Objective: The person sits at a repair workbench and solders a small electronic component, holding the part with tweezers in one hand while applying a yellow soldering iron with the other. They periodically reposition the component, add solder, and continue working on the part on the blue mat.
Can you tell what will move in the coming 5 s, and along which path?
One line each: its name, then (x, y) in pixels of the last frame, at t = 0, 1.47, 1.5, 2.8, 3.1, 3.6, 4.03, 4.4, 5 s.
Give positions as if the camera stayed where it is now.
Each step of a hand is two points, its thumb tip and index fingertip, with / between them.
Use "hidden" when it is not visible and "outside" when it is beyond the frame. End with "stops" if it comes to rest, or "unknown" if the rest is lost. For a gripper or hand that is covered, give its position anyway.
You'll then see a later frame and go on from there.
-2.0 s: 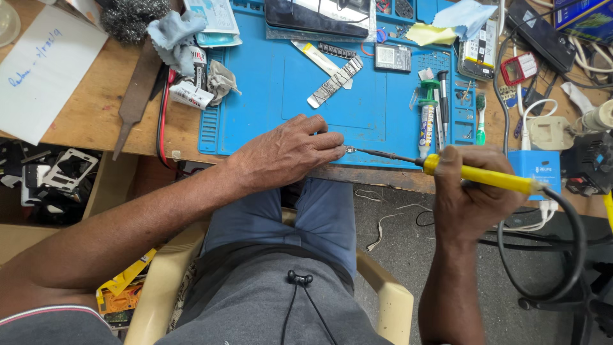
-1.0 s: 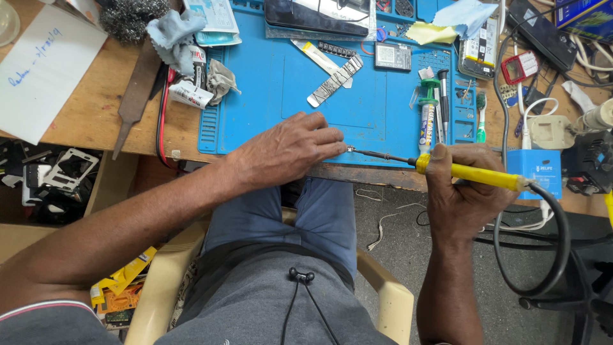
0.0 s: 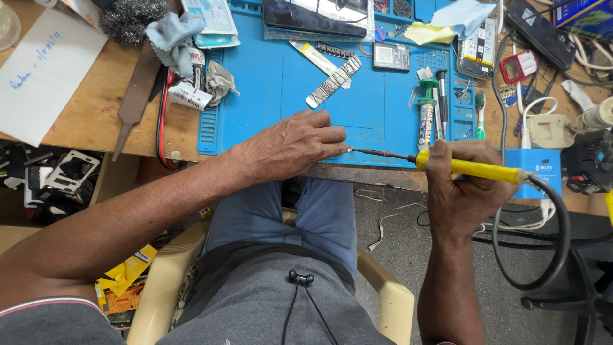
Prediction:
yellow soldering iron: (441, 163) (434, 155) (434, 155) (428, 148) (431, 148) (513, 179) (497, 172) (462, 160) (452, 157)
small circuit board: (348, 149) (346, 149) (346, 149) (346, 151) (346, 151) (350, 137) (352, 145) stops
left hand: (323, 155)/(345, 147) (322, 157)/(335, 151) (322, 157)/(334, 151) (318, 156)/(340, 148) (319, 156)/(341, 148) (342, 142)/(346, 137) (341, 147)/(343, 137) (343, 154)/(345, 144) (343, 154)/(345, 144)
right hand: (439, 142)/(440, 159) (430, 135)/(432, 150) (430, 134)/(431, 149) (420, 125)/(425, 147) (425, 125)/(425, 145) (533, 165)/(513, 176) (511, 148)/(500, 160) (465, 141)/(464, 156) (452, 135)/(450, 155)

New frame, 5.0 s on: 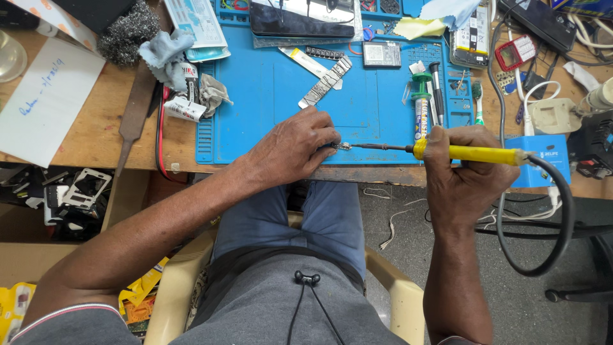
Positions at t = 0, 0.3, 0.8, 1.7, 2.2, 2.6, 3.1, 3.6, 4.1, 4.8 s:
yellow soldering iron: (439, 150) (437, 150) (462, 160) (457, 168) (445, 154) (440, 155) (436, 153) (436, 154) stops
small circuit board: (340, 146) (339, 146) (341, 148) (355, 144) (356, 144) stops
left hand: (333, 155)/(334, 145) (332, 154)/(335, 145) (342, 164)/(336, 134) (329, 146)/(340, 138) (322, 160)/(346, 149) (320, 161)/(349, 148) stops
right hand: (437, 128)/(437, 149) (435, 129)/(437, 149) (468, 135)/(469, 151) (460, 146)/(460, 161) (442, 132)/(444, 154) (434, 133)/(437, 150) (430, 131)/(433, 149) (428, 131)/(433, 151) (430, 134)/(432, 152) (425, 137)/(432, 156)

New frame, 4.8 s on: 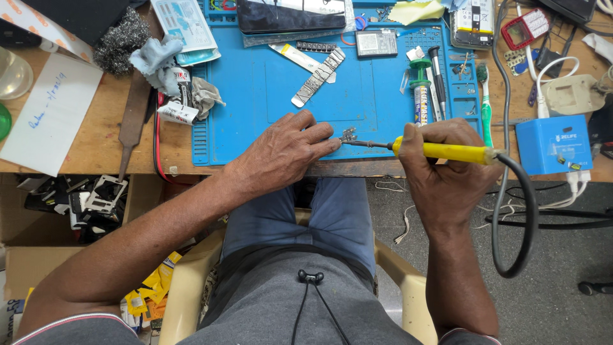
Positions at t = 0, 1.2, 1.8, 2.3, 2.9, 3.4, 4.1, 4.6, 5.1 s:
yellow soldering iron: (419, 149) (417, 157) (471, 169) (482, 173) (437, 155) (407, 141) (409, 136) (408, 130) (412, 135)
left hand: (312, 156)/(339, 139) (311, 154)/(340, 140) (334, 151)/(329, 141) (336, 143)/(326, 144) (310, 150)/(328, 140) (302, 155)/(327, 140) stops
right hand: (408, 127)/(417, 147) (406, 136)/(413, 145) (479, 143)/(477, 161) (493, 148)/(491, 166) (439, 131)/(444, 142) (394, 119)/(404, 137) (395, 117)/(404, 133) (392, 113)/(400, 126) (398, 118)/(407, 131)

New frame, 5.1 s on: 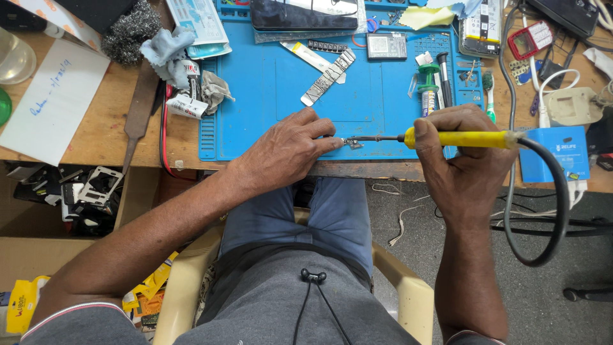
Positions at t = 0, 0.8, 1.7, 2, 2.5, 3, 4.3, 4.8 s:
yellow soldering iron: (431, 138) (427, 138) (427, 139) (422, 138) (423, 140) (422, 142) outside outside
metal tweezers: (441, 97) (441, 97) (441, 97) (441, 97) (441, 97) (441, 97) (441, 97) (459, 121)
left hand: (314, 153)/(338, 141) (313, 154)/(338, 141) (313, 155)/(338, 142) (313, 155)/(337, 142) (314, 153)/(337, 142) (315, 156)/(338, 142) (443, 134)/(459, 134) (500, 137)/(493, 132)
right hand: (419, 120)/(426, 134) (413, 119)/(420, 135) (412, 120)/(419, 135) (407, 123)/(412, 134) (409, 123)/(416, 134) (407, 124)/(415, 137) outside unknown

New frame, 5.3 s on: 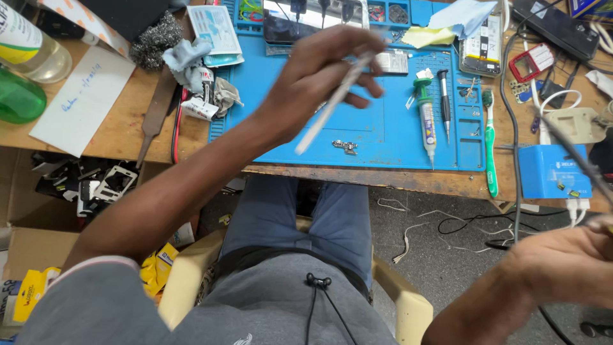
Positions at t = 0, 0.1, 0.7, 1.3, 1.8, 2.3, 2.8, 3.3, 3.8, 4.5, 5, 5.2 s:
yellow soldering iron: (605, 192) (589, 209) (493, 185) (465, 172) (425, 153) (410, 148) (406, 144) (404, 144) (409, 146) (408, 142) stops
metal tweezers: (335, 100) (317, 116) (309, 124) (316, 127) (316, 127) (316, 125) (317, 124) (318, 122) (318, 123) (316, 123) (316, 128) (316, 128)
left hand: (357, 68)/(380, 49) (322, 101)/(334, 68) (331, 136)/(334, 131) (333, 137)/(336, 132) (331, 136)/(334, 132) (330, 136)/(330, 132) (328, 137)/(330, 133) (328, 134)/(330, 131) (329, 134)/(331, 132) stops
right hand: outside/(607, 234) outside/(589, 221) (512, 182)/(510, 183) (476, 166)/(478, 164) (420, 136)/(423, 146) (402, 132)/(405, 143) (396, 130)/(402, 139) (395, 130)/(400, 140) (403, 127)/(407, 140) (399, 125)/(405, 138) stops

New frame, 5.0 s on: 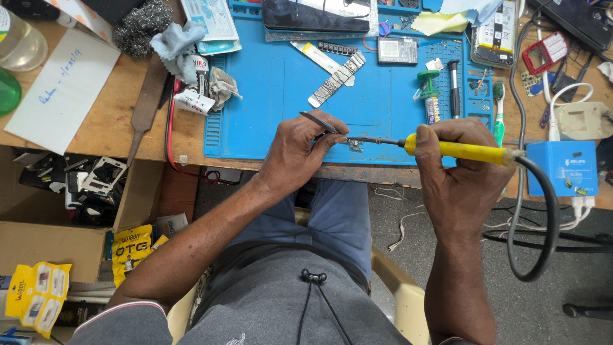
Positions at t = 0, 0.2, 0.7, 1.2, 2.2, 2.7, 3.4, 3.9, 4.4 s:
right hand: (420, 127)/(425, 142) (421, 127)/(426, 142) (434, 125)/(438, 137) (422, 126)/(427, 142) (417, 129)/(423, 145) (419, 131)/(423, 145) (425, 134)/(430, 146) (414, 131)/(420, 148) (407, 124)/(418, 144)

